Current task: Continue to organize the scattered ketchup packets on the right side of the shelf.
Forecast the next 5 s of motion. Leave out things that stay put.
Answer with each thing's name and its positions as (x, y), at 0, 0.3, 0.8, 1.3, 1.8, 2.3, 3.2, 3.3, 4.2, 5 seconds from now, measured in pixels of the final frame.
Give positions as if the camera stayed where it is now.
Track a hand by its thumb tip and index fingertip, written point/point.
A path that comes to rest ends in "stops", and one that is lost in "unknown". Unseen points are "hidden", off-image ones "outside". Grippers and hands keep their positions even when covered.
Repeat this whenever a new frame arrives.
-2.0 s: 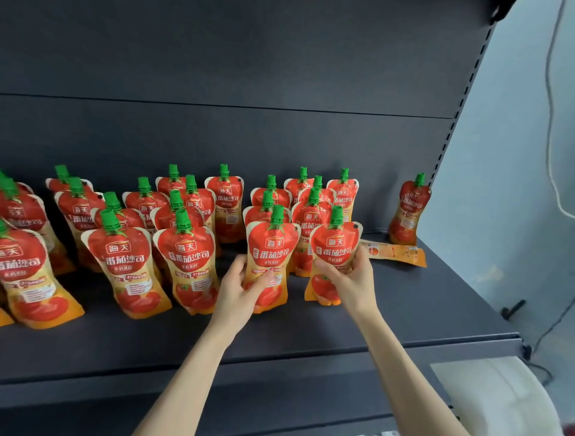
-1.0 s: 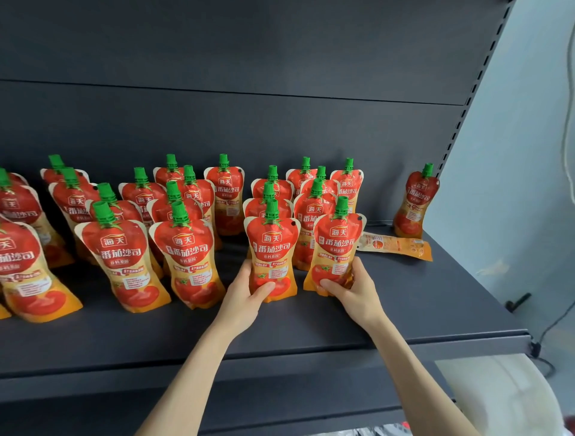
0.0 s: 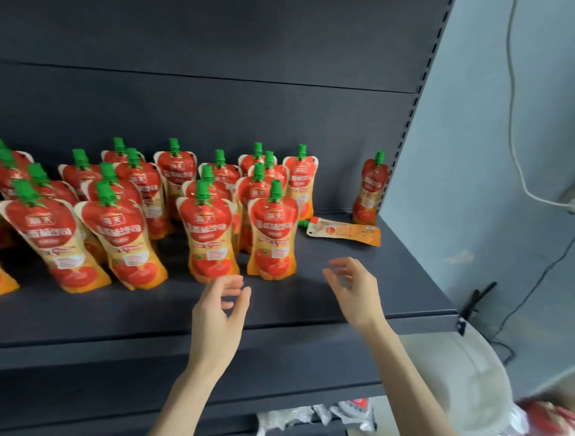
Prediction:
red ketchup pouch with green cap: (343, 232) (343, 232) (353, 232) (354, 227) (349, 202) (347, 209) (331, 201) (330, 200) (328, 199) (337, 199)
left hand: (248, 288)/(246, 280) (356, 279)/(355, 276) (345, 220)/(310, 225) (348, 222)/(316, 204) (353, 194)/(349, 189) (366, 215)/(351, 189) (341, 214)/(320, 200) (341, 213)/(320, 200) (335, 215)/(315, 200) (369, 245)/(368, 234)
right hand: (326, 267)/(328, 262) (402, 266)/(396, 263) (390, 209)/(392, 203) (370, 202)/(373, 199) (372, 209)/(369, 204) (367, 211)/(365, 202) (364, 215)/(370, 204) (365, 214)/(370, 204) (367, 214)/(370, 205) (401, 238)/(393, 232)

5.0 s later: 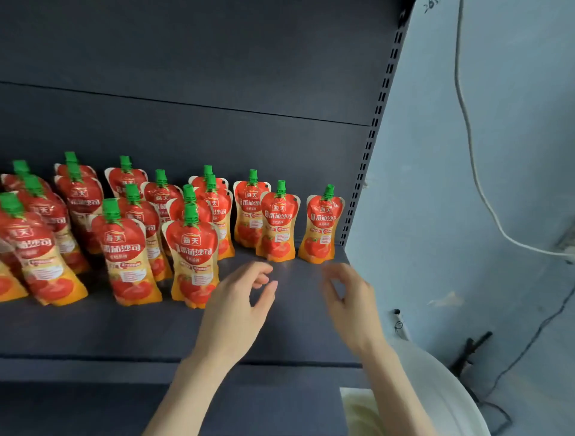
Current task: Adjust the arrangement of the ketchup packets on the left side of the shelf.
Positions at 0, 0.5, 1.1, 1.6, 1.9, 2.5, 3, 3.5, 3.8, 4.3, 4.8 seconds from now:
left hand: (274, 283)/(275, 270) outside outside outside outside outside outside outside outside outside outside
right hand: (323, 277)/(316, 270) outside outside outside outside outside outside outside outside outside outside

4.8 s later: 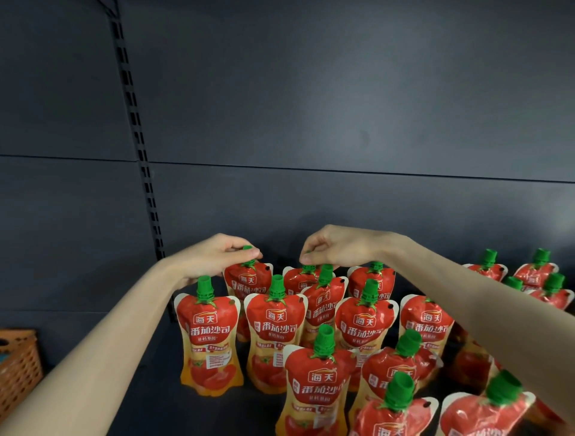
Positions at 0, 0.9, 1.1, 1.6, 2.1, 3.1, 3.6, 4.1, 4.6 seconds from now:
red ketchup pouch with green cap: (273, 340) (273, 340) (273, 340) (274, 340) (250, 323) (249, 332) (249, 333) (248, 335) (258, 319)
red ketchup pouch with green cap: (323, 304) (323, 304) (323, 304) (324, 307) (308, 313) (306, 321) (307, 318) (306, 318) (300, 304)
left hand: (260, 250)/(265, 258) (259, 248)/(264, 255) (254, 237)/(260, 238) (288, 284)/(288, 284) (258, 272)/(255, 277) (255, 271)/(256, 281) (254, 271)/(255, 280) (253, 273)/(257, 278) (239, 270)/(242, 260)
right hand: (298, 257)/(298, 262) (303, 256)/(298, 256) (306, 252)/(301, 246) (322, 281)/(308, 268) (308, 277)/(297, 270) (305, 280)/(297, 281) (304, 278)/(295, 277) (304, 282)/(295, 279) (306, 273)/(304, 261)

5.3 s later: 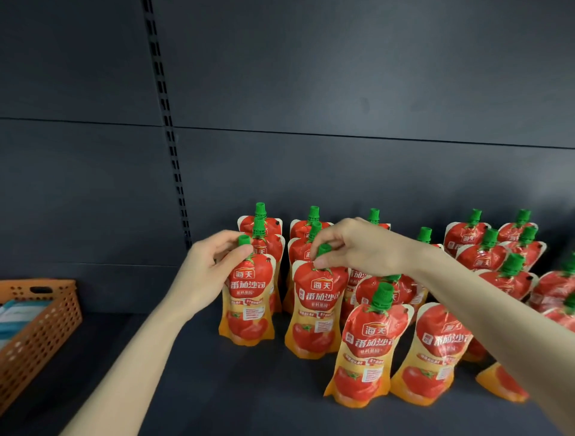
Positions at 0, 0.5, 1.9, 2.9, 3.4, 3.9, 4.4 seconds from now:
red ketchup pouch with green cap: (248, 298) (254, 296) (253, 296) (254, 271) stops
red ketchup pouch with green cap: (316, 307) (312, 299) (314, 300) (317, 270) stops
red ketchup pouch with green cap: (367, 352) (367, 352) (367, 352) (361, 354) (264, 354) (253, 328) (250, 318)
red ketchup pouch with green cap: (434, 353) (434, 353) (434, 353) (437, 353) (336, 351) (317, 329) (318, 323)
left hand: (251, 246)/(257, 239) (257, 246)/(265, 237) (257, 248)/(262, 233) (393, 345)/(374, 313) (277, 336)/(269, 309) (262, 373)/(249, 344) (252, 363)/(241, 336)
right hand: (311, 260)/(305, 257) (306, 253)/(302, 253) (306, 255)/(302, 249) (461, 327)/(455, 306) (355, 314)/(350, 302) (314, 366)/(326, 340) (318, 364)/(327, 341)

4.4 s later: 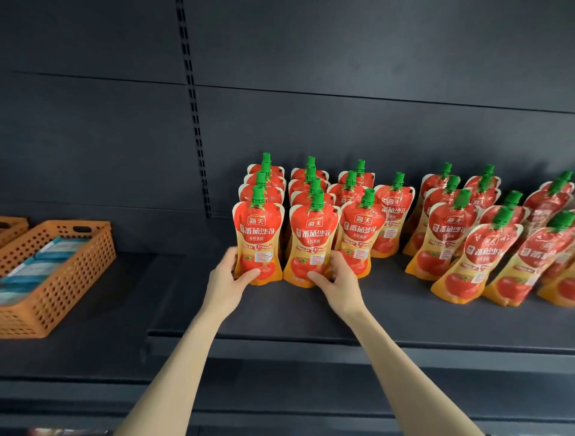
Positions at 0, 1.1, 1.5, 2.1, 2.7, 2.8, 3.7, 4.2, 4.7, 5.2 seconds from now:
red ketchup pouch with green cap: (258, 242) (258, 240) (258, 240) (259, 217) stops
red ketchup pouch with green cap: (311, 245) (310, 243) (310, 244) (319, 224) stops
red ketchup pouch with green cap: (347, 196) (347, 196) (347, 196) (347, 196) (347, 196) (354, 195) (487, 100) (327, 277) (268, 308) (259, 269)
red ketchup pouch with green cap: (391, 219) (391, 219) (391, 219) (391, 219) (391, 219) (392, 218) (529, 103) (381, 268) (328, 300) (314, 270)
left hand: (260, 267)/(251, 250) (262, 269)/(250, 252) (263, 270)/(248, 252) (282, 255)/(279, 247) (364, 178)/(353, 168) (360, 184)/(353, 175) outside (323, 186)/(327, 166) (286, 290)/(276, 257) (271, 281)/(261, 252)
right hand: (309, 269)/(317, 255) (307, 272)/(319, 255) (305, 272)/(320, 254) (358, 256)/(357, 251) (397, 179)/(393, 161) (395, 186)/(388, 171) (531, 39)/(539, 18) (382, 209)/(385, 192) (318, 286)/(333, 250) (313, 287)/(321, 267)

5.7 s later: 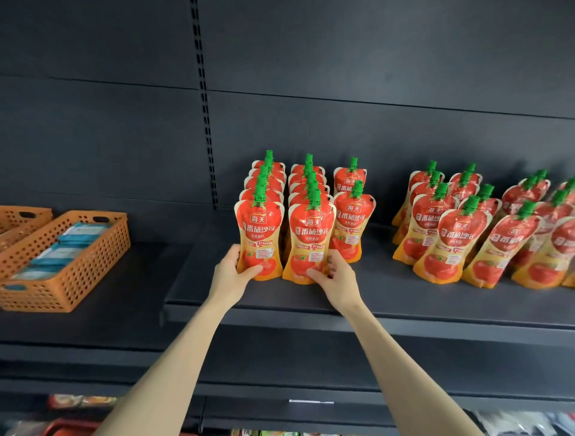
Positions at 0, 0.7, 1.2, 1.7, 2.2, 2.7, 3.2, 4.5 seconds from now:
red ketchup pouch with green cap: (349, 180) (349, 180) (349, 180) (349, 180) (349, 180) (349, 180) (349, 180) (351, 195)
red ketchup pouch with green cap: (424, 181) (424, 181) (424, 181) (424, 181) (424, 181) (424, 181) (424, 181) (385, 197)
left hand: (263, 262)/(254, 248) (262, 265)/(254, 248) (262, 270)/(252, 252) (263, 272)/(250, 253) (290, 277)/(291, 267) (418, 178)/(420, 176) (382, 160)/(374, 147) (360, 171)/(363, 171)
right hand: (308, 267)/(316, 255) (305, 270)/(316, 256) (306, 270)/(316, 254) (305, 271)/(316, 254) (357, 261)/(354, 257) (461, 179)/(454, 179) (436, 162)/(430, 153) (389, 170)/(381, 169)

